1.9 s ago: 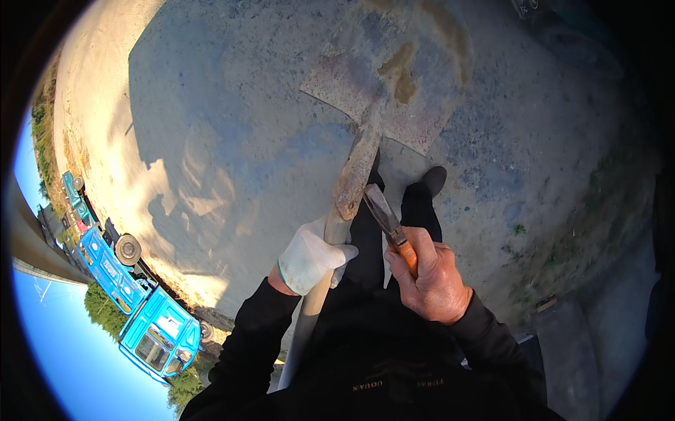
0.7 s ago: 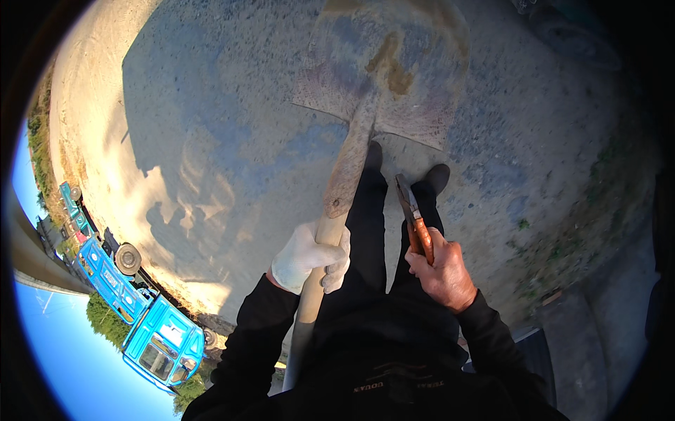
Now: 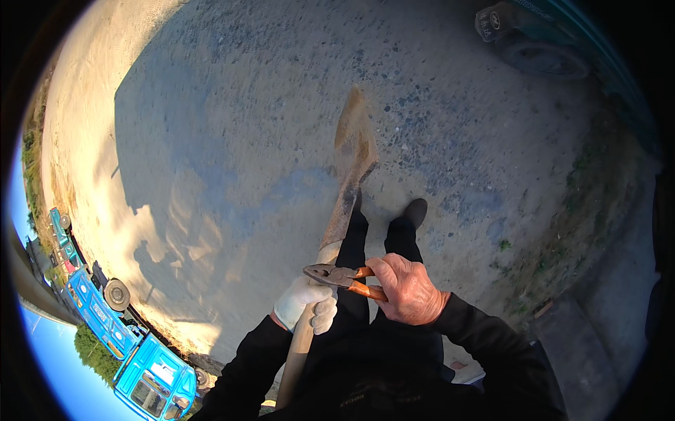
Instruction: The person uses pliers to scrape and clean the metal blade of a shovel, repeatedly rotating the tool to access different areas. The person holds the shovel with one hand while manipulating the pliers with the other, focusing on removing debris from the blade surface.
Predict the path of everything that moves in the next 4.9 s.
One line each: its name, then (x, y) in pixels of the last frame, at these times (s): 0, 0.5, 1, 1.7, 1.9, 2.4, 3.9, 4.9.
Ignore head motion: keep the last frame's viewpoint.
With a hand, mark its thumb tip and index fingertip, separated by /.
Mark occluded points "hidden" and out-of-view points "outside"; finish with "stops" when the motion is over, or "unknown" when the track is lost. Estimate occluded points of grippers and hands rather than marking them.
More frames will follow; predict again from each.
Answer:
rusty metal shovel blade: (355, 142) (355, 154) (352, 165) (349, 141) (348, 143) (346, 141) (408, 152) (408, 152)
long wooden shovel handle: (302, 337) (306, 338) (304, 346) (304, 340) (302, 341) (301, 334) (357, 223) (397, 241)
orange-handled pliers: (350, 280) (360, 269) (369, 279) (385, 202) (362, 264) (383, 211) (422, 232) (448, 247)
left hand: (328, 292)/(327, 299) (332, 297)/(331, 301) (333, 292)/(328, 301) (330, 294)/(326, 300) (330, 295)/(324, 300) (328, 291)/(322, 295) (366, 243)/(350, 224) (403, 248)/(383, 238)
right hand: (372, 288)/(373, 264) (385, 250)/(385, 236) (398, 253)/(392, 242) (403, 225)/(399, 212) (390, 247)/(388, 232) (399, 225)/(401, 211) (407, 260)/(411, 259) (439, 278)/(441, 273)

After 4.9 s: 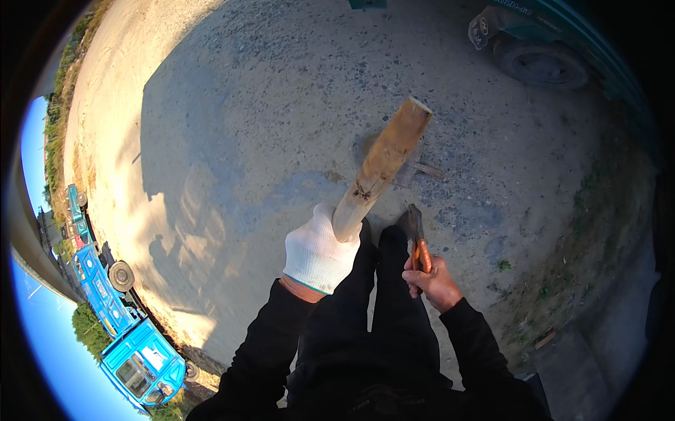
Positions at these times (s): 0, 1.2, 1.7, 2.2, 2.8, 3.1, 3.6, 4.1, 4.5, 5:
long wooden shovel handle: (348, 219) (316, 243) (426, 281) (452, 263) (468, 247) (485, 251) (479, 246) (480, 258) (479, 250) (476, 229)
orange-handled pliers: (418, 242) (394, 276) (462, 325) (480, 323) (494, 310) (509, 301) (494, 242) (522, 246) (516, 239) (489, 247)
left hand: (355, 228)/(333, 213) (230, 155)/(229, 167) (398, 198)/(386, 198) (434, 183)/(425, 186) (468, 178)/(448, 183) (456, 158)/(444, 164) (451, 188)/(455, 193) (429, 178)/(438, 186) (436, 187)/(442, 194) (464, 218)/(465, 224)
right hand: (405, 274)/(408, 270) (390, 303)/(410, 283) (454, 350)/(460, 335) (475, 350)/(471, 334) (492, 341)/(486, 324) (505, 328)/(503, 313) (491, 273)/(488, 267) (512, 276)/(507, 274) (506, 275)/(505, 268) (484, 274)/(487, 266)

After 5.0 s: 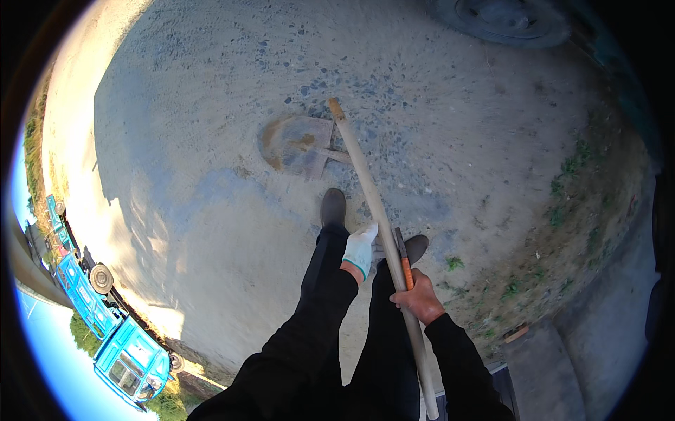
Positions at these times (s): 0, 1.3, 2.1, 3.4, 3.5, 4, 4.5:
rusty metal shovel blade: (298, 146) (290, 146) (291, 144) hidden hidden hidden outside
long wooden shovel handle: (386, 237) (390, 259) (373, 269) (218, 360) (202, 382) (140, 390) (166, 372)
orange-handled pliers: (405, 261) (439, 352) (429, 350) (443, 333) (452, 335) (423, 326) (400, 331)
left hand: (373, 220)/(379, 226) (315, 145)/(323, 152) (317, 162)/(321, 170) (64, 328)/(77, 336) unknown
right hand: (392, 297)/(402, 285) (429, 374)/(436, 363) (418, 379)/(429, 361) (433, 350)/(451, 342) (440, 355)/(458, 344) (418, 350)/(433, 340) (397, 356)/(410, 344)

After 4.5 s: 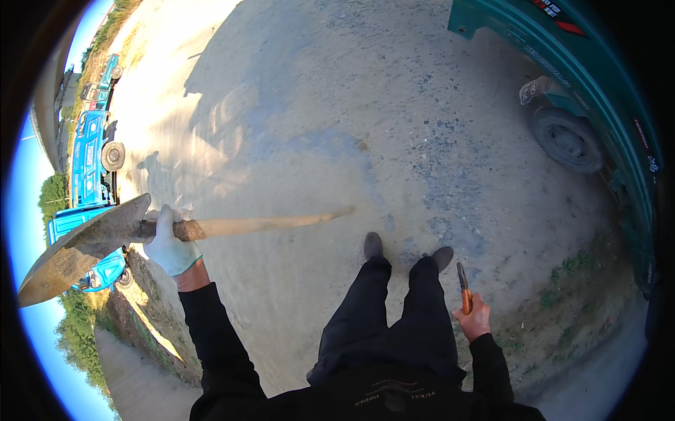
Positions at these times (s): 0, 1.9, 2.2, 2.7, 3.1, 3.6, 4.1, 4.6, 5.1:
rusty metal shovel blade: (86, 247) (247, 192) (279, 195) (287, 192) (263, 180) (246, 192) (229, 194) (223, 204) (223, 209)
long wooden shovel handle: (258, 224) (369, 282) (380, 276) (388, 278) (377, 270) (376, 284) (379, 278) stops
orange-handled pliers: (465, 289) (486, 344) (489, 342) (483, 356) (489, 351) (510, 360) (529, 336) (527, 306) (526, 301)
left hand: (162, 208)/(163, 219) (310, 224)/(311, 229) (347, 239)/(350, 243) (358, 240)/(363, 247) (345, 237)/(352, 244) (323, 241)/(334, 248) (300, 227)/(307, 231) (281, 220)/(289, 225) (282, 225)/(289, 232)
right hand: (453, 313)/(468, 304) (482, 365)/(494, 346) (482, 367)/(487, 350) (478, 368)/(489, 362) (486, 372)/(490, 357) (506, 367)/(512, 364) (520, 365)/(534, 345) (523, 332)/(533, 309) (525, 324)/(534, 303)

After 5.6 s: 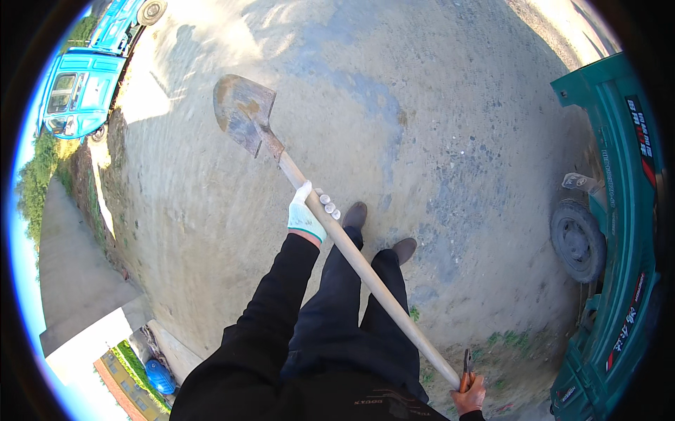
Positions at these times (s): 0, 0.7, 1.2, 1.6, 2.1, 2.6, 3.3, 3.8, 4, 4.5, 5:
rusty metal shovel blade: (245, 114) (201, 56) (218, 51) (236, 33) (247, 57) (255, 69) (291, 61) (318, 64) (305, 66) (249, 86) outside
long wooden shovel handle: (367, 274) (344, 255) (355, 263) (359, 251) (361, 254) (372, 270) (386, 278) (395, 287) (393, 288) (379, 288) (325, 162)
orange-handled pliers: (466, 374) (458, 356) (447, 355) (444, 350) (451, 331) (440, 319) (419, 326) (421, 332) (422, 334) (423, 329) (458, 310)
left hand: (305, 180)/(317, 192) (301, 204)/(314, 212) (312, 206)/(328, 213) (323, 179)/(336, 179) (332, 169)/(330, 170) (349, 186)/(344, 191) (376, 217)/(363, 215) (388, 236)/(374, 231) (383, 235)/(373, 232) (364, 221)/(357, 222) (299, 100)/(287, 99)
right hand: (450, 392)/(471, 381) (442, 373)/(457, 361) (434, 374)/(448, 366) (430, 374)/(442, 367) (431, 358)/(440, 352) (419, 349)/(427, 342) (395, 359)/(412, 339) (400, 364)/(410, 344) (399, 362)/(414, 343) (399, 355)/(425, 337) (435, 327)/(447, 321)

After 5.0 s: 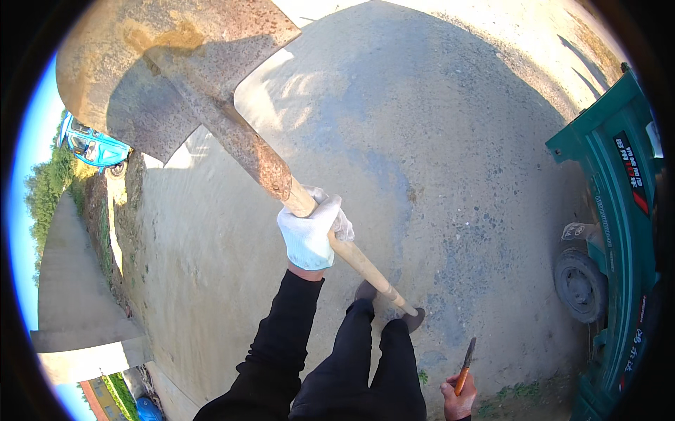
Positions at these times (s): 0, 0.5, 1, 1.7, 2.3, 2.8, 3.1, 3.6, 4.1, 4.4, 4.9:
rusty metal shovel blade: (169, 61) (438, 94) (393, 236) (386, 231) (378, 215) (386, 229) (382, 236) (387, 238) (378, 245) (374, 246) (376, 236)
long wooden shovel handle: (353, 256) (304, 309) (298, 357) (302, 353) (297, 350) (305, 358) (300, 362) (302, 365) (297, 368) (295, 366) (299, 354)
orange-handled pliers: (464, 369) (436, 340) (382, 310) (397, 280) (378, 299) (365, 261) (364, 275) (376, 266) (371, 272) (339, 288) (358, 273)
left hand: (332, 201)/(322, 200) (352, 268)/(345, 260) (340, 331)/(331, 332) (344, 319)/(334, 323) (333, 322)/(326, 320) (338, 333)/(329, 330) (335, 336)/(325, 332) (336, 338)/(327, 334) (331, 339)/(322, 337) (331, 336)/(321, 334) (330, 329)/(326, 329)
right hand: (443, 386)/(454, 380) (418, 358)/(426, 351) (385, 324)/(393, 310) (392, 301)/(398, 291) (383, 317)/(388, 303) (376, 289)/(380, 276) (374, 297)/(379, 287) (379, 292)/(386, 283) (375, 296)/(381, 284) (366, 299)/(368, 285) (376, 295)/(382, 284)

